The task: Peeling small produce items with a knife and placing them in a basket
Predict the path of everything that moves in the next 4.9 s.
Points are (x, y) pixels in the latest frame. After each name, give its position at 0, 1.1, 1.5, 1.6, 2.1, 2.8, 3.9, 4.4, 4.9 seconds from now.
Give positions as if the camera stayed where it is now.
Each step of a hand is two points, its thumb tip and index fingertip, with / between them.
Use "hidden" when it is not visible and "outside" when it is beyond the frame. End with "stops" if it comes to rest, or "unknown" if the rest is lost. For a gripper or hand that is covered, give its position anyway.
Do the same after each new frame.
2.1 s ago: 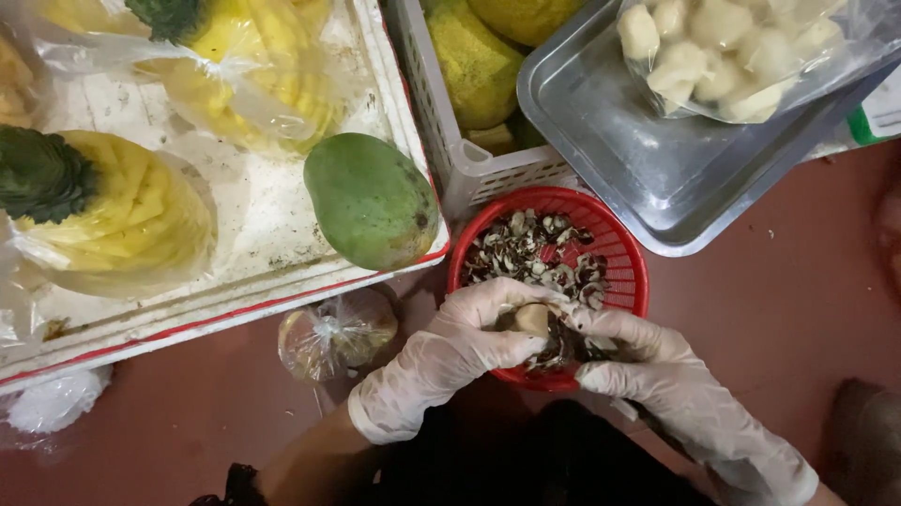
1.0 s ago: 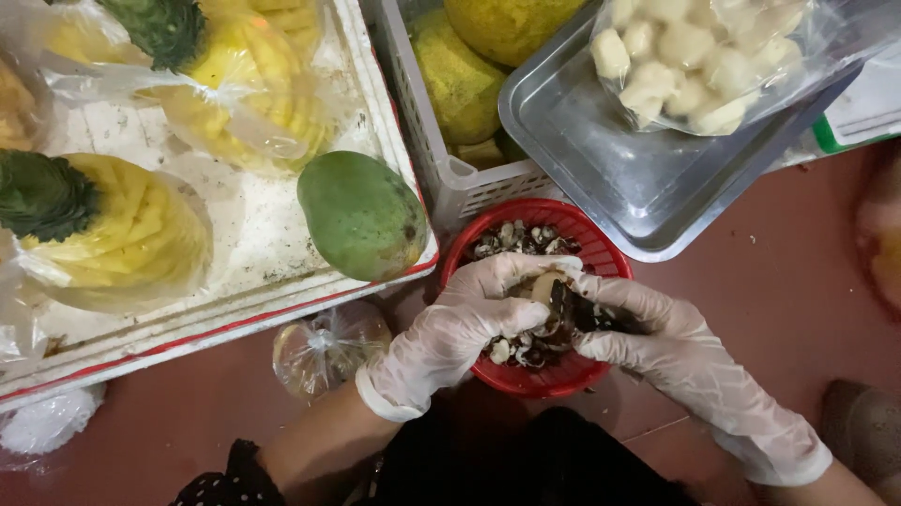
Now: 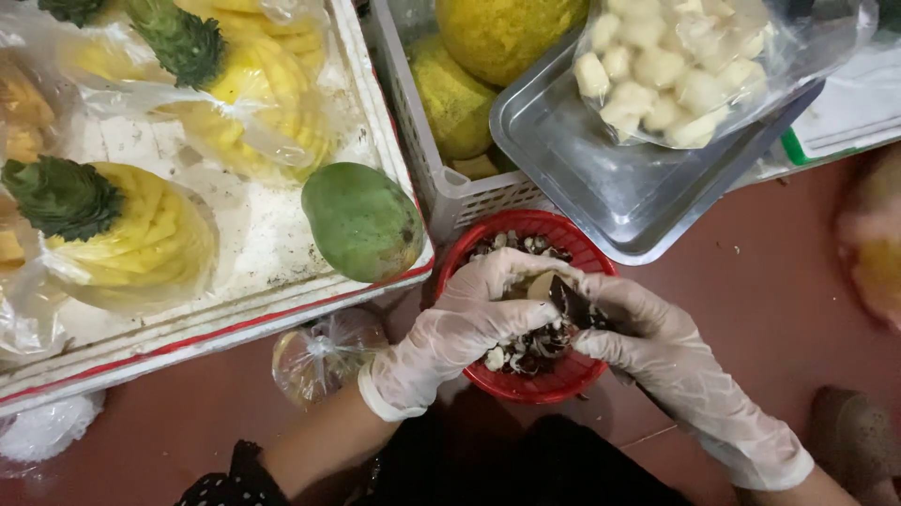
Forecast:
water chestnut: (542, 288) (542, 321) (540, 326) (527, 320) (537, 331) (548, 346) (542, 342) (546, 332) (541, 332)
dark-bladed knife: (605, 337) (622, 387) (646, 423) (662, 411) (612, 413) (634, 424) (617, 410) (628, 420) (612, 417)
left hand: (555, 307)/(574, 264) (549, 353)/(566, 289) (547, 347)/(569, 284) (528, 353)/(554, 278) (535, 375)/(559, 286) (548, 379)/(576, 294) (550, 366)/(567, 302) (549, 358)/(567, 298) (539, 361)/(561, 298)
right hand: (580, 344)/(575, 282) (582, 375)/(577, 304) (645, 378)/(599, 314) (666, 362)/(589, 305) (571, 409)/(570, 301) (594, 384)/(580, 326) (579, 388)/(574, 325) (601, 391)/(573, 324) (567, 391)/(565, 321)

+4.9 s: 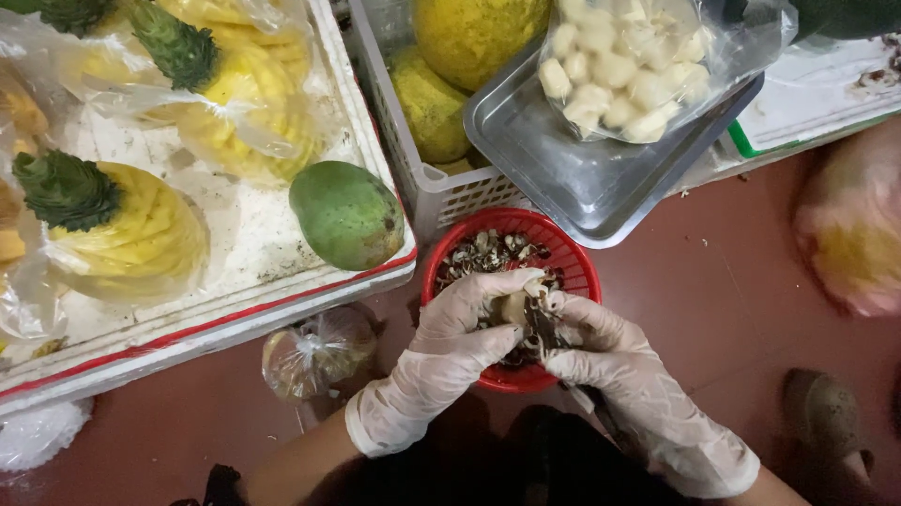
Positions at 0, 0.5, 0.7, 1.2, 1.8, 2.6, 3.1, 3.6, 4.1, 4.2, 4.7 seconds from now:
dark-bladed knife: (584, 387) (585, 383) (579, 380) (584, 385) (575, 386) (593, 367) (579, 385) (580, 384) (589, 385) (592, 384) (602, 373)
left hand: (515, 335)/(532, 276) (523, 324)/(536, 277) (519, 323)/(534, 279) (525, 326)/(529, 286) (521, 324)/(529, 269) (523, 328)/(532, 275) (510, 311)/(527, 265) (517, 313)/(530, 277) (520, 321)/(535, 280) (516, 321)/(533, 283) (509, 321)/(542, 290)
right hand: (543, 364)/(540, 302) (551, 367)/(545, 304) (546, 378)/(544, 301) (542, 361)/(536, 302) (547, 380)/(541, 291) (574, 337)/(543, 306) (546, 374)/(541, 290) (544, 373)/(537, 302) (549, 360)/(540, 305) (558, 359)/(545, 307) (596, 341)/(560, 315)

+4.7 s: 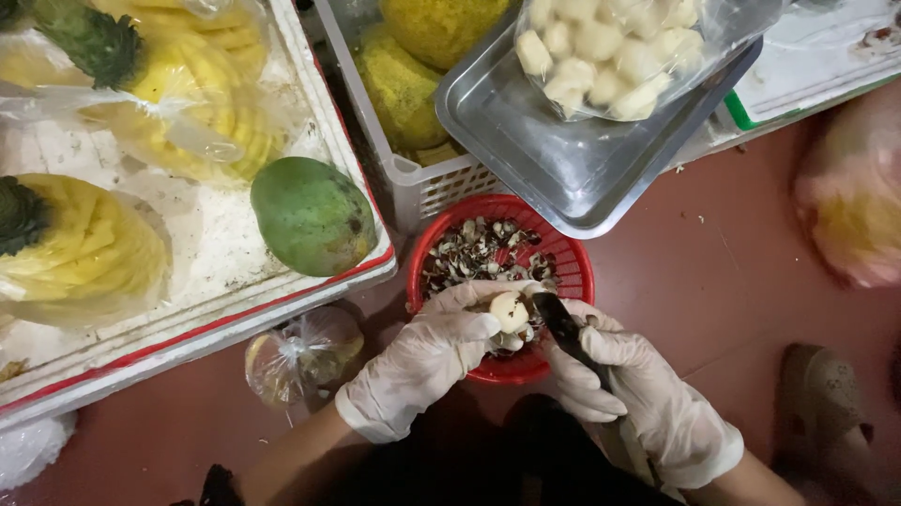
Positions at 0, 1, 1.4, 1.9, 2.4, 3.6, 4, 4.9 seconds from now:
water chestnut: (508, 312) (507, 299) (506, 295) (507, 292) (513, 292) (508, 287) (512, 293) (513, 307)
dark-bladed knife: (594, 374) (579, 385) (581, 385) (597, 387) (583, 381) (579, 376) (584, 371) (587, 390)
left hand: (493, 324)/(529, 286) (506, 322)/(517, 270) (509, 319)/(514, 265) (512, 314)/(511, 263) (505, 311)/(518, 265) (498, 299)/(512, 261) (510, 302)/(523, 271) (511, 320)/(525, 277)
right hand: (587, 340)/(549, 312) (554, 381)/(532, 302) (547, 371)/(521, 313) (560, 347)/(528, 296) (557, 375)/(535, 298) (554, 371)/(542, 283) (550, 371)/(542, 301) (561, 379)/(537, 301)

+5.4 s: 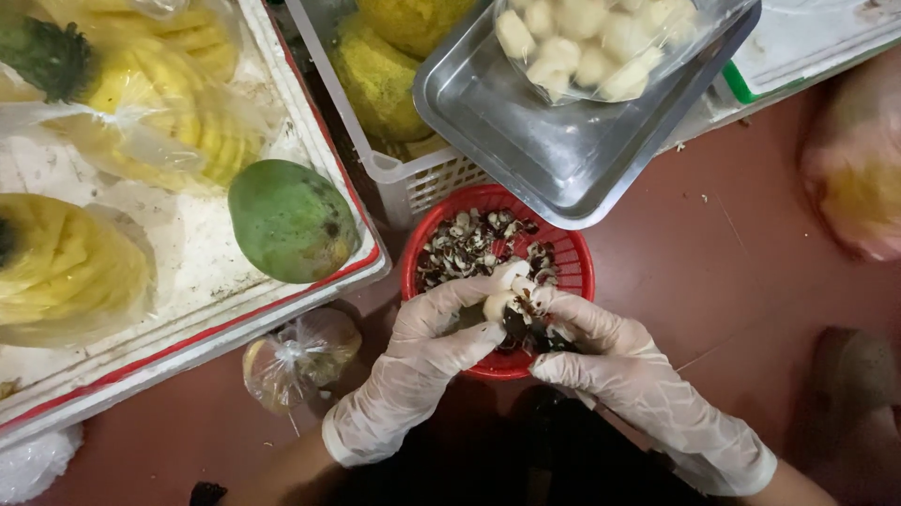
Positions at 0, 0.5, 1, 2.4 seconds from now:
water chestnut: (498, 306) (505, 300) (503, 297) (463, 274)
dark-bladed knife: (572, 377) (613, 369) (583, 369) (531, 348)
left hand: (501, 331)/(509, 282) (499, 319)/(510, 260) (496, 317)/(511, 265) (435, 269)/(486, 267)
right hand: (534, 373)/(524, 292) (592, 348)/(541, 277) (546, 371)/(540, 294) (511, 312)/(512, 270)

